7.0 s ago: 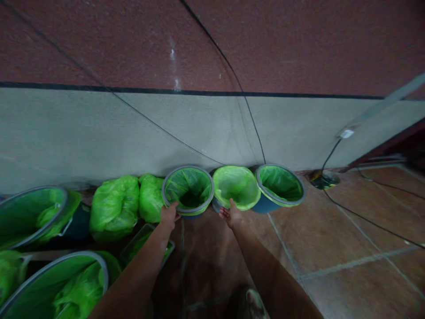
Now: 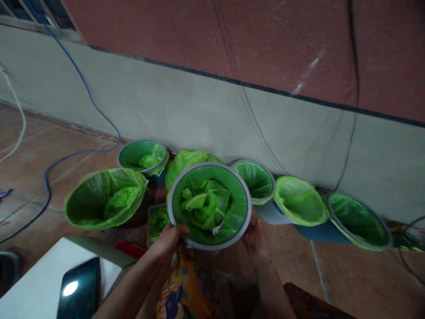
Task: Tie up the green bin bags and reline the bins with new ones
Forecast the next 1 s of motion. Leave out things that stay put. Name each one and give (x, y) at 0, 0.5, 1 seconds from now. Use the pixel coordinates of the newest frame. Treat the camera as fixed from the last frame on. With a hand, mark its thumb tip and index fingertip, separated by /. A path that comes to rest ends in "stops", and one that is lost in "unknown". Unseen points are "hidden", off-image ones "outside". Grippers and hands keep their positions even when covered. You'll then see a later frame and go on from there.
large round blue bin: (209, 209) (221, 227) (231, 244)
grey bin rim ring: (209, 206) (220, 224) (230, 242)
green drawstring bin bag: (207, 206) (219, 224) (229, 240)

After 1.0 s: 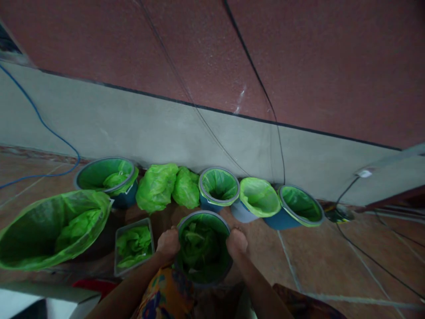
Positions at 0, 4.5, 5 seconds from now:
grey bin rim ring: (203, 247) (262, 196) (262, 196)
green drawstring bin bag: (201, 245) (204, 240) (206, 235)
left hand: (173, 241)/(175, 236) (176, 213)/(173, 220) (180, 214)/(182, 211)
right hand: (236, 237)/(233, 234) (238, 234)/(237, 243) unknown

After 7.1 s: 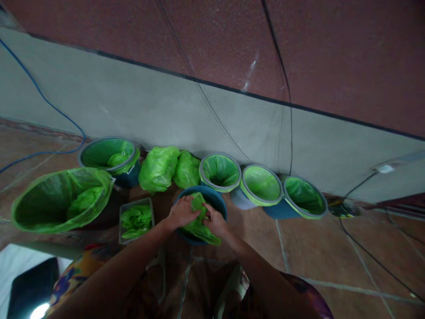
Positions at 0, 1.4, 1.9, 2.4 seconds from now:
green drawstring bin bag: (199, 221) (210, 213) (209, 215) (203, 218)
left hand: (198, 215)/(194, 202) (182, 226)/(178, 211) (187, 216)/(188, 203) (193, 198)/(189, 197)
right hand: (205, 222)/(200, 204) (234, 190)/(235, 194) (227, 200)/(233, 206) (213, 225)/(217, 217)

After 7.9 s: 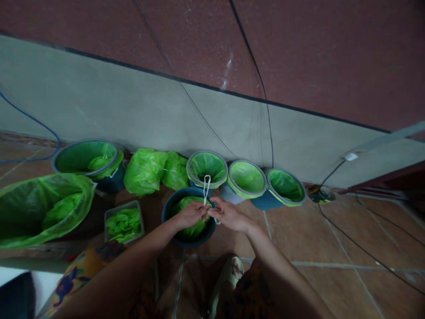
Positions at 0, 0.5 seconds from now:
right hand: (210, 209)/(208, 205) (220, 228)/(223, 232)

